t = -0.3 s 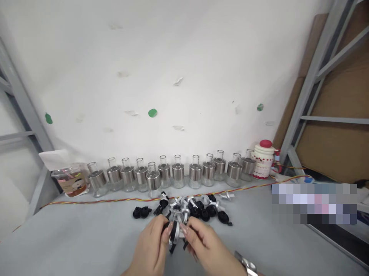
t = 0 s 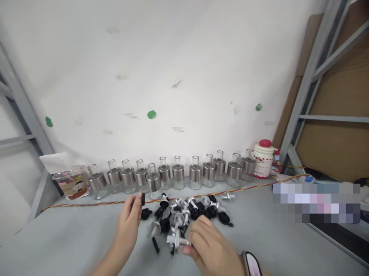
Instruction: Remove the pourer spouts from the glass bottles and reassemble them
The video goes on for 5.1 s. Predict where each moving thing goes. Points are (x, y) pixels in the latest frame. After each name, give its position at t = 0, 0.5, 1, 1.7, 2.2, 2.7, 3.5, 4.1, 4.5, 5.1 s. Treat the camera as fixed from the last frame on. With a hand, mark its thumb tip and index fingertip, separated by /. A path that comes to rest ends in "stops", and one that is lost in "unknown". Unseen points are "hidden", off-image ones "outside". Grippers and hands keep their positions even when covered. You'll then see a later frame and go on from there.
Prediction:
silver pourer spout: (178, 241) (184, 222) (179, 234) (163, 221) hidden hidden hidden hidden hidden hidden
black rubber stopper: (142, 199) (147, 203) (152, 206) stops
silver pourer spout: hidden hidden hidden hidden hidden hidden (165, 211) (152, 205) (164, 227) (175, 253)
black rubber stopper: hidden hidden hidden hidden hidden hidden (158, 217) (150, 212) (162, 236) (171, 259)
black spout flip lid: hidden hidden hidden hidden hidden hidden hidden (154, 195) (167, 213) (183, 230)
left hand: (147, 199)/(149, 209) (169, 225)/(169, 202) (183, 245)/(181, 236) (169, 224)/(168, 216) (160, 207)/(165, 195) (161, 211)/(165, 198) (164, 217)/(166, 204) (149, 199)/(157, 196) (165, 209)/(173, 219) (180, 225)/(183, 243)
right hand: (184, 243)/(192, 254) (186, 209)/(190, 226) (181, 235)/(184, 224) (199, 203)/(194, 210) (196, 207)/(189, 201) (195, 210)/(188, 204) (193, 215)/(184, 209) (193, 215)/(184, 209) (190, 217)/(187, 222) (184, 233)/(185, 245)

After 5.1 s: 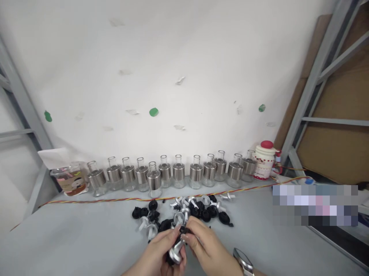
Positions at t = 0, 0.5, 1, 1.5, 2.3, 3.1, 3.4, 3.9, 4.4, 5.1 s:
silver pourer spout: (176, 252) (174, 250) (172, 265) (174, 263) (163, 220) (179, 251) (180, 251) (170, 230) (181, 254) (179, 236)
black rubber stopper: (171, 259) (168, 256) (164, 269) (162, 251) (160, 228) (175, 260) (176, 260) (169, 240) (175, 258) (174, 238)
black spout flip lid: (184, 230) (183, 229) (185, 253) (185, 249) hidden hidden hidden hidden hidden hidden
left hand: (181, 225)/(184, 243) (180, 224)/(182, 255) (183, 233)/(184, 259) unknown
right hand: (185, 233)/(186, 245) (185, 234)/(189, 249) (189, 257)/(188, 262) (191, 255)/(187, 260) (205, 199)/(205, 204) (182, 237)/(184, 239) (183, 237)/(182, 243) (194, 202)/(192, 212) (181, 237)/(186, 246) (185, 226)/(181, 240)

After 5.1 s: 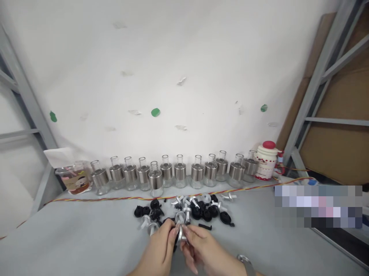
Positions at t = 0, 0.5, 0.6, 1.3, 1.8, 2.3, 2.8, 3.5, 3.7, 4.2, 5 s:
silver pourer spout: (180, 235) (181, 228) (179, 228) (184, 236) (185, 231) (185, 232) (182, 229) (179, 230) (195, 204) hidden hidden
black rubber stopper: (175, 237) (176, 231) (174, 229) (177, 235) (177, 232) (177, 234) (175, 230) (170, 228) (150, 202) (160, 208) hidden
left hand: (176, 229)/(179, 241) (179, 218)/(178, 233) (177, 218)/(177, 233) (175, 230)/(174, 239) (181, 238)/(183, 232) (182, 240)/(182, 234) (176, 234)/(179, 232) (170, 211)/(172, 229) (156, 199)/(154, 209) (162, 210)/(162, 203) (163, 210)/(165, 199)
right hand: (186, 225)/(182, 239) (189, 230)/(183, 234) (189, 234)/(180, 233) (184, 230)/(187, 242) (187, 216)/(192, 239) (185, 213)/(188, 234) (181, 216)/(191, 237) (188, 232)/(187, 242) (200, 201)/(200, 209) (197, 198)/(191, 195) (203, 220)/(192, 208)

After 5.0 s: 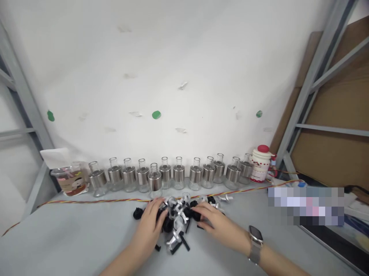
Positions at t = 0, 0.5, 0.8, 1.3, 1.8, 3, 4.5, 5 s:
silver pourer spout: hidden hidden hidden hidden (174, 237) (178, 228) stops
black rubber stopper: (223, 218) (223, 218) (223, 218) (220, 220) (207, 215) (207, 206) (184, 224) (183, 223)
small black plastic piece: hidden (229, 225) (229, 225) (229, 225) (229, 225) (229, 225) (227, 220) (212, 200)
left hand: (163, 211)/(165, 200) (165, 224)/(167, 223) (163, 222)/(166, 223) (163, 215)/(163, 207) (179, 241)/(176, 233) (182, 234)/(179, 216) (184, 231)/(183, 221) (183, 231)/(182, 220)
right hand: (202, 220)/(192, 209) (226, 257)/(216, 250) unknown

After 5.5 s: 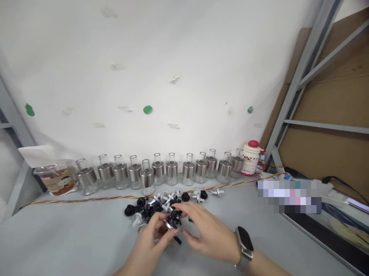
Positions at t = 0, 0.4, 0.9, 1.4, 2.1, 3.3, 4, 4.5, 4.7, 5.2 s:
silver pourer spout: (172, 225) (171, 227) (171, 227) (170, 221) (175, 232) (177, 243) (178, 251) (175, 242) (175, 242) (176, 249)
black rubber stopper: (175, 219) (173, 223) (172, 221) (171, 213) (175, 222) (176, 233) (177, 241) (174, 231) (175, 232) (174, 235)
left hand: (175, 229)/(172, 221) (175, 231)/(171, 225) (172, 230)/(171, 212) (169, 223)/(170, 210) (177, 237)/(173, 225) (179, 248)/(173, 248) (181, 256)/(173, 251) (176, 243)/(171, 241) (178, 245)/(172, 244) (177, 244)/(170, 254)
right hand: (188, 230)/(176, 206) (181, 235)/(168, 216) (182, 238)/(168, 213) (182, 231)/(174, 203) (182, 233)/(182, 232) (182, 249)/(179, 236) (185, 255)/(172, 238) (180, 239)/(178, 236) (183, 240)/(183, 247) (179, 252)/(191, 259)

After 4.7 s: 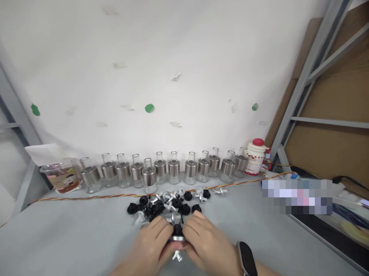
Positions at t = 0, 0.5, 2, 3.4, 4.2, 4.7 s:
silver pourer spout: (178, 241) (178, 247) (179, 226) (167, 218) (162, 218) (163, 211)
black rubber stopper: (178, 230) (176, 233) (180, 236) (163, 210) (162, 208) (155, 206)
left hand: (180, 243)/(174, 242) (179, 242)/(172, 252) (179, 242)/(178, 228) (166, 211)/(166, 206) (160, 204)/(166, 206) (160, 203)/(161, 199)
right hand: (185, 239)/(185, 245) (182, 250)/(193, 258) (183, 216)/(195, 241) (201, 200)/(204, 201) (194, 196)/(183, 195) (183, 198)/(182, 198)

